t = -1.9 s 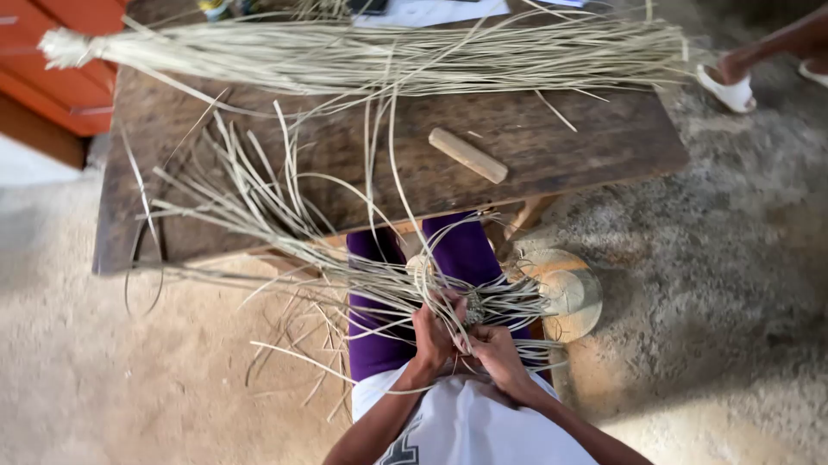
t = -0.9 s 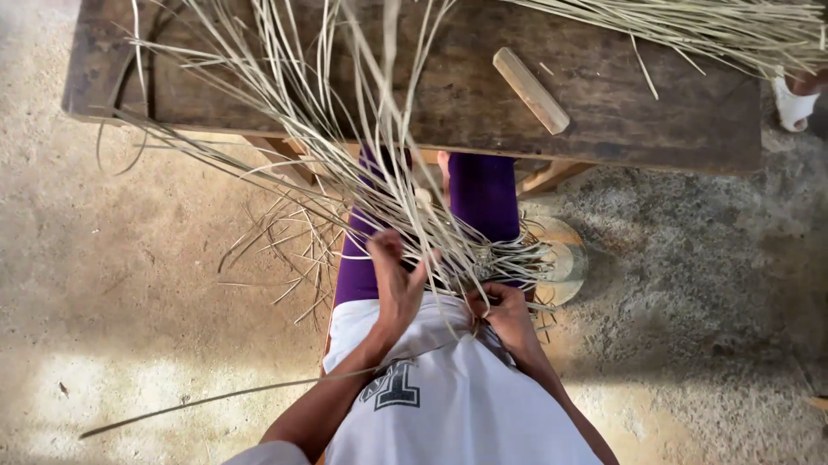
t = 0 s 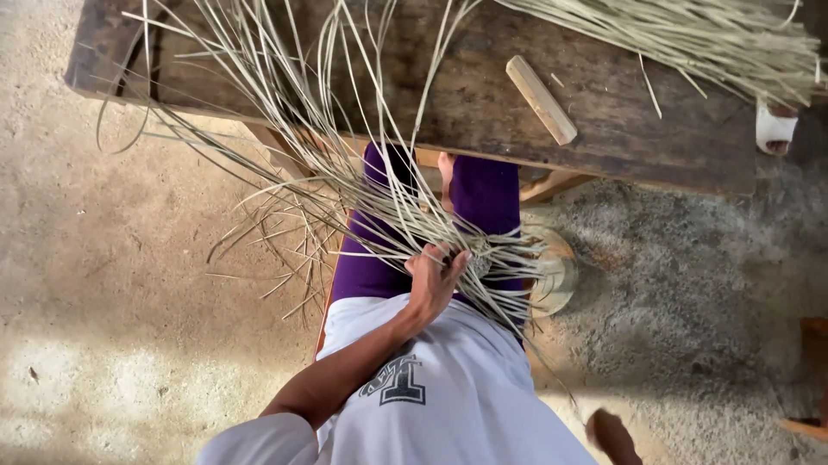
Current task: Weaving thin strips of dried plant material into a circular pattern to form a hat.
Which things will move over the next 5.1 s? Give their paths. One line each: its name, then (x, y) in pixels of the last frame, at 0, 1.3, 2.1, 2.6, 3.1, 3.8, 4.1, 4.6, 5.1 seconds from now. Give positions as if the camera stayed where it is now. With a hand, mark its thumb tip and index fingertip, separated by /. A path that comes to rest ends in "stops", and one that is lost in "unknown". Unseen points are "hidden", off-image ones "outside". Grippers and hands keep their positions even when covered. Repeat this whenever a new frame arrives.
partly woven straw hat with loose strands: (474, 256) (460, 274) (469, 273) stops
single dried straw strip: hidden hidden (512, 105) (523, 50) (686, 146) hidden hidden hidden hidden
left hand: (468, 254)/(446, 271) (402, 186)/(299, 161) (394, 170)/(349, 122) (311, 143)/(260, 106) (535, 180)/(529, 152) (383, 125)/(376, 112) (370, 111)/(366, 56) (502, 105)/(498, 96) (561, 41)/(554, 38)
right hand: (597, 438)/(607, 445) (441, 152)/(433, 123) (516, 22)/(513, 21) (550, 26)/(547, 19) (809, 128)/(788, 116) outside (505, 130)/(498, 119) (486, 134)/(484, 141) (605, 156)/(597, 148)

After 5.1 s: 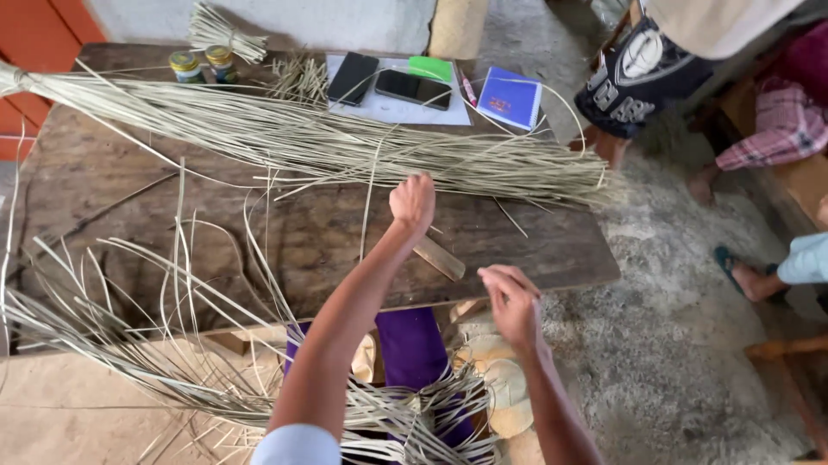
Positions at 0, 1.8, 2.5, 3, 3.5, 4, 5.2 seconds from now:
single dried straw strip: hidden (444, 342) (443, 362) (499, 345) (489, 371) (425, 414) outside
right hand: (485, 277)/(477, 273) (466, 343)/(461, 338) (529, 329)/(528, 326) (591, 316)/(589, 312) (585, 347)/(581, 351) (438, 417)/(429, 416) outside

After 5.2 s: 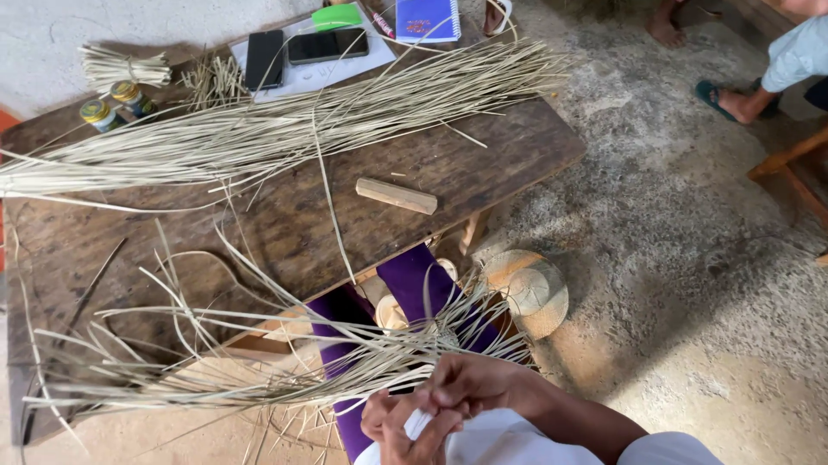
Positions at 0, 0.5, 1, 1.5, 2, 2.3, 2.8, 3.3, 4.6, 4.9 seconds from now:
partly woven straw hat with loose strands: (437, 341) (437, 341) (437, 341) (437, 341) (437, 341) (437, 341) (437, 341) (428, 347) (415, 355) (417, 353)
single dried straw strip: (420, 394) (536, 221) (527, 251) (532, 251) (461, 230) (491, 250) (501, 249) (483, 237) (460, 263) (464, 246)
left hand: (454, 405)/(454, 407) (342, 435)/(334, 424) outside outside/(308, 455) (412, 334)/(426, 339) (411, 331)/(416, 337) outside (431, 377)/(417, 370) (411, 368)/(417, 364) (410, 368)/(419, 369)
right hand: (438, 393)/(433, 408) (572, 181)/(574, 177) (558, 198)/(558, 196) (576, 192)/(576, 195) (425, 351)/(419, 325) (430, 332)/(436, 329) (441, 305)/(445, 314) (428, 346)/(435, 344) (420, 336)/(422, 336) (469, 234)/(468, 236)

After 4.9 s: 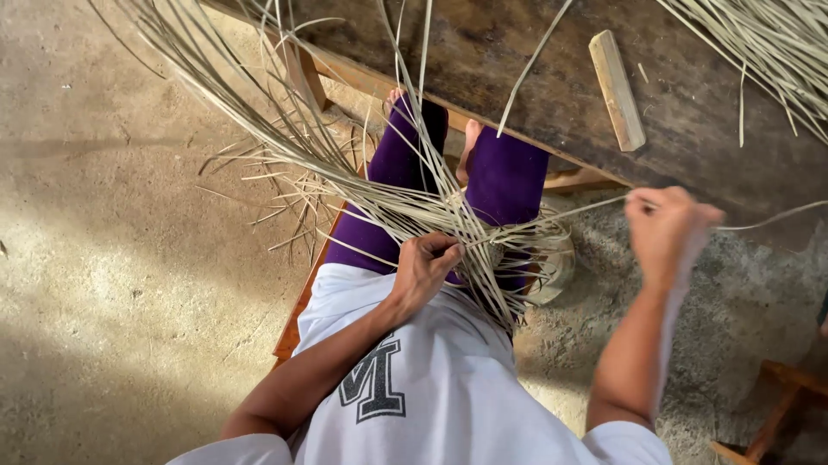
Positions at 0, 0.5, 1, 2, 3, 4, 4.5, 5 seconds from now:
left hand: (460, 248)/(464, 255) (465, 247)/(471, 249) (472, 249)/(477, 247) (467, 261)/(475, 253) (469, 261)/(473, 257) (465, 263)/(466, 257) (478, 261)/(475, 263) (485, 262)/(473, 270)
right hand: (627, 198)/(625, 200) (502, 260)/(505, 258) (496, 254)/(482, 254) (477, 253)/(477, 257) (483, 261)/(473, 266) (471, 243)/(477, 235) (481, 265)/(490, 268) (493, 270)/(480, 269)

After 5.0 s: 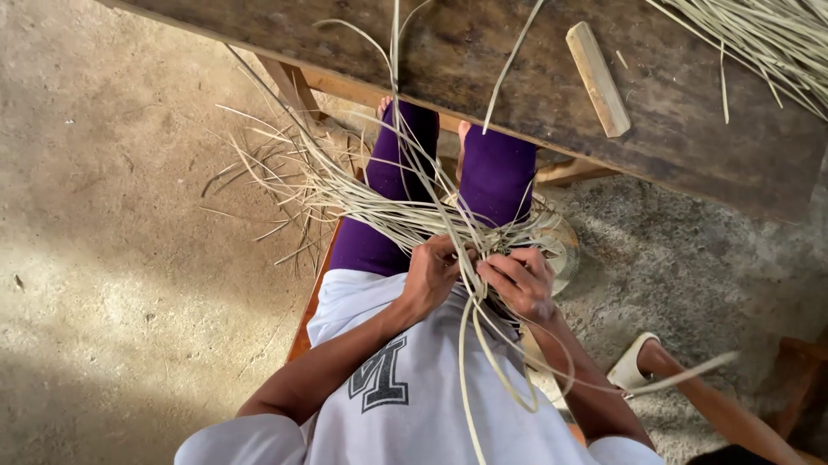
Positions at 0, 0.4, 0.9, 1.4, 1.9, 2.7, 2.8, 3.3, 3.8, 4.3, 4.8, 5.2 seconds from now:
partly woven straw hat with loose strands: (481, 243) (469, 237) (477, 243) (473, 242) (474, 241) (465, 246) (464, 247) (472, 251) (484, 255) (475, 249) (481, 251) (475, 244)
left hand: (480, 257)/(469, 265) (472, 262)/(464, 264) (479, 257)/(466, 268) (481, 260)/(473, 258) (487, 260)/(485, 258) (479, 262)/(470, 261) (483, 261)/(474, 260) (470, 252)/(467, 244) (462, 205)/(457, 220) (336, 93)/(316, 77) (471, 240)/(444, 212) (464, 239)/(444, 216)
right hand: (487, 263)/(474, 263) (482, 235)/(475, 239) (490, 260)/(483, 261) (485, 238)/(481, 244) (483, 249)/(480, 251) (473, 242)/(482, 247) (472, 218)/(480, 222) (498, 258)/(489, 259) (487, 284)/(473, 307) (469, 297)/(472, 296) (478, 304)/(483, 300) (568, 367)/(571, 375)

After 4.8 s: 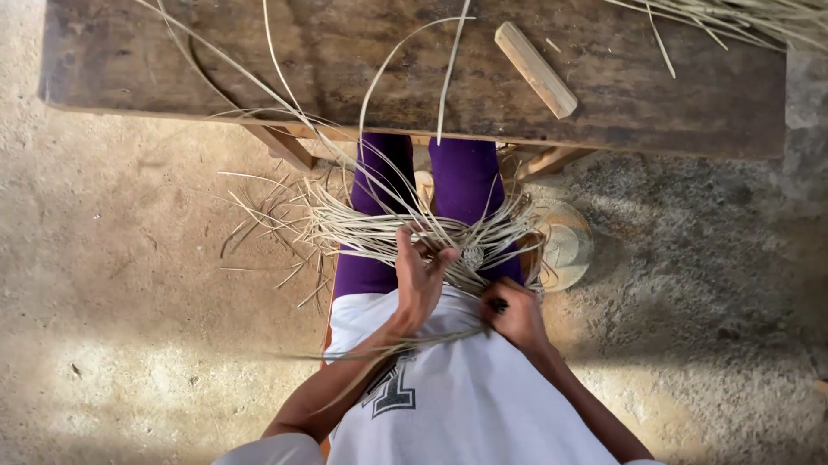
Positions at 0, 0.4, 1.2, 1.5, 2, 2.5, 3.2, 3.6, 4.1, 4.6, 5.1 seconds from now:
single dried straw strip: (452, 62) (452, 62) (471, 13) (524, 98) (547, 149) (575, 147) (592, 189) (404, 229) (375, 260) (465, 287) (486, 298)
left hand: (452, 248)/(423, 226) (447, 248)/(423, 230) (438, 139)/(441, 136) (455, 237)/(450, 247) (387, 287)/(389, 293) (346, 266)/(344, 220) (398, 297)/(402, 297) (131, 312)/(133, 330) (151, 340)/(173, 331) (456, 306)/(455, 310) (460, 286)/(479, 282)
right hand: (480, 306)/(483, 302) (594, 352)/(599, 359) (493, 256)/(489, 251) (486, 253)/(477, 230) (471, 238)/(456, 237) (472, 218)/(467, 213) (519, 205)/(508, 206) (578, 180)/(570, 176) (627, 202)/(620, 199) (487, 284)/(467, 286) (498, 274)/(491, 278)

